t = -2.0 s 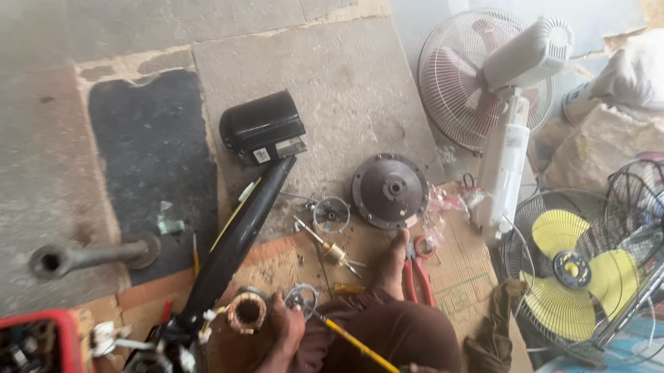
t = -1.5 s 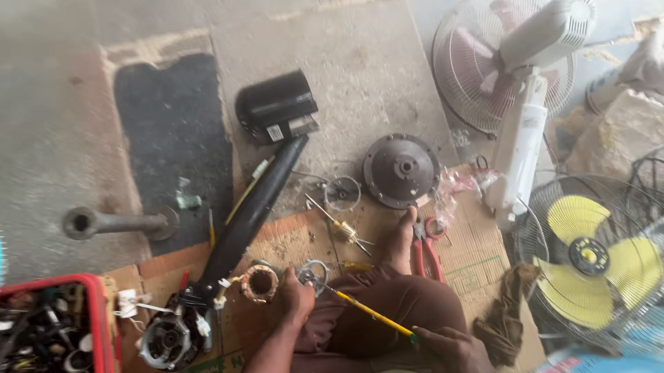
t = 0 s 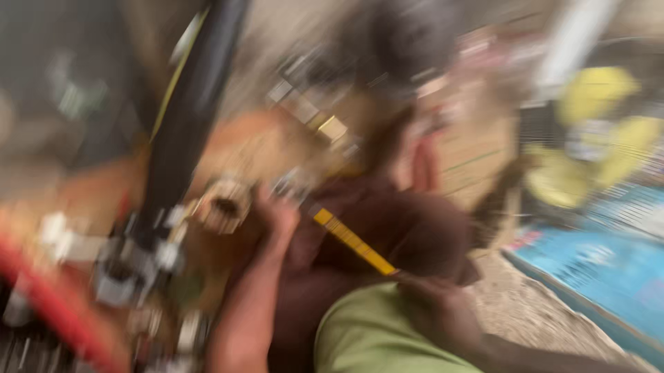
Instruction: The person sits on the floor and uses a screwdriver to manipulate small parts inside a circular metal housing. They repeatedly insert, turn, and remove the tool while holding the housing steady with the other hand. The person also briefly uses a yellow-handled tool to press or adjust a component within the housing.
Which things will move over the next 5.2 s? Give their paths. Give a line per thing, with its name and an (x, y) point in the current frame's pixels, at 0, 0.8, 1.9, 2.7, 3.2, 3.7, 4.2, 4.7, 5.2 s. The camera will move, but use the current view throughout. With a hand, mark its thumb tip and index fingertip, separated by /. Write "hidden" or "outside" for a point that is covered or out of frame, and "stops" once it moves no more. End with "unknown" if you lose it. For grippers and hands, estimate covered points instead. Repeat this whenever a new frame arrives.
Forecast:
long screwdriver with yellow shaft and green handle: (368, 254) (372, 232) (370, 236) (377, 245) (354, 235) (350, 245) (353, 236) (348, 241) (349, 241)
circular silver metal motor housing: (292, 188) (281, 179) (284, 179) (290, 187) (262, 184) (267, 190) (262, 181) (261, 183) (270, 185)
left hand: (287, 184)/(271, 169) (277, 182)/(261, 165) (277, 183)/(265, 167) (284, 193)/(268, 178) (271, 187)/(247, 176) (269, 188)/(245, 177) (268, 184)/(244, 171) (266, 190)/(240, 175) (268, 191)/(246, 180)
right hand: (406, 299)/(399, 280) (414, 265)/(404, 238) (414, 259)/(399, 242) (424, 267)/(409, 264) (392, 270)/(378, 247) (389, 261)/(380, 265) (389, 271)/(376, 250) (377, 252)/(368, 255) (384, 269)/(374, 260)

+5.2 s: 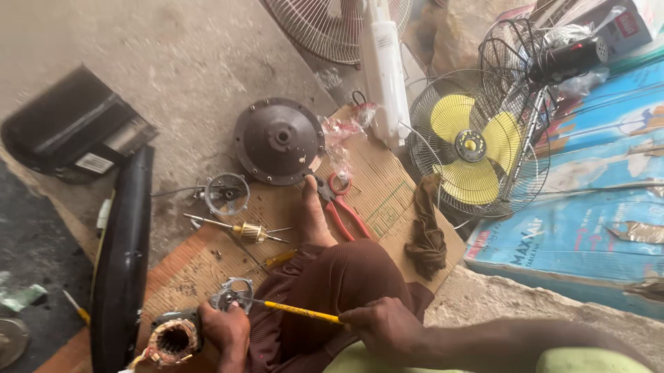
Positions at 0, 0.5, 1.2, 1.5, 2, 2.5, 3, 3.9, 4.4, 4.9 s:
long screwdriver with yellow shaft and green handle: (311, 314) (312, 303) (307, 302) (308, 307) (316, 299) (330, 229) (330, 245) (276, 259) (256, 275) (220, 322)
circular silver metal motor housing: (234, 296) (227, 293) (221, 296) (218, 299) (213, 305) (250, 345) (244, 331) (259, 264) (259, 266) (252, 269)
left hand: (233, 303)/(209, 302) (226, 296)/(203, 294) (225, 298)/(194, 301) (222, 305)/(193, 307) (215, 298)/(197, 297) (260, 338)/(237, 330) (242, 317)/(223, 314) (254, 274)/(245, 270) (254, 277)/(251, 274) (249, 274)/(248, 279)
right hand: (352, 325)/(342, 321) (348, 321)/(334, 303) (338, 315)/(330, 303) (335, 318)/(330, 309) (355, 300)/(346, 290) (393, 245)/(381, 239) (382, 255)/(373, 246) (313, 246)/(302, 221) (289, 266)/(272, 243) (255, 323)/(231, 313)

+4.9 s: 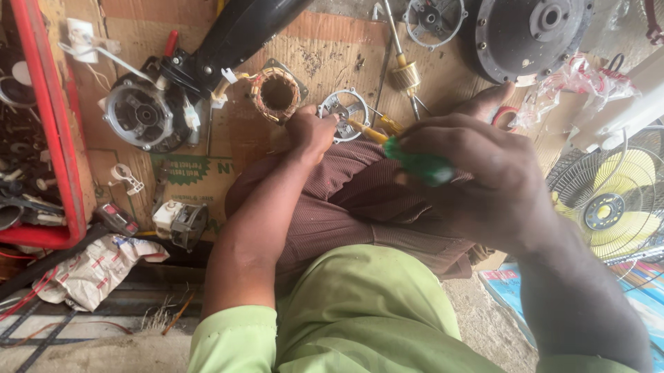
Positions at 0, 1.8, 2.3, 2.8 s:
long screwdriver with yellow shaft and green handle: (382, 138) (409, 115) outside outside
circular silver metal motor housing: (342, 114) (331, 121) (340, 109) (346, 104)
left hand: (336, 116)/(331, 118) (321, 116)/(316, 124) (328, 103)/(324, 115) (335, 101)/(329, 112)
right hand: (401, 172)/(411, 143) (449, 166)/(456, 130) (653, 217)/outside outside

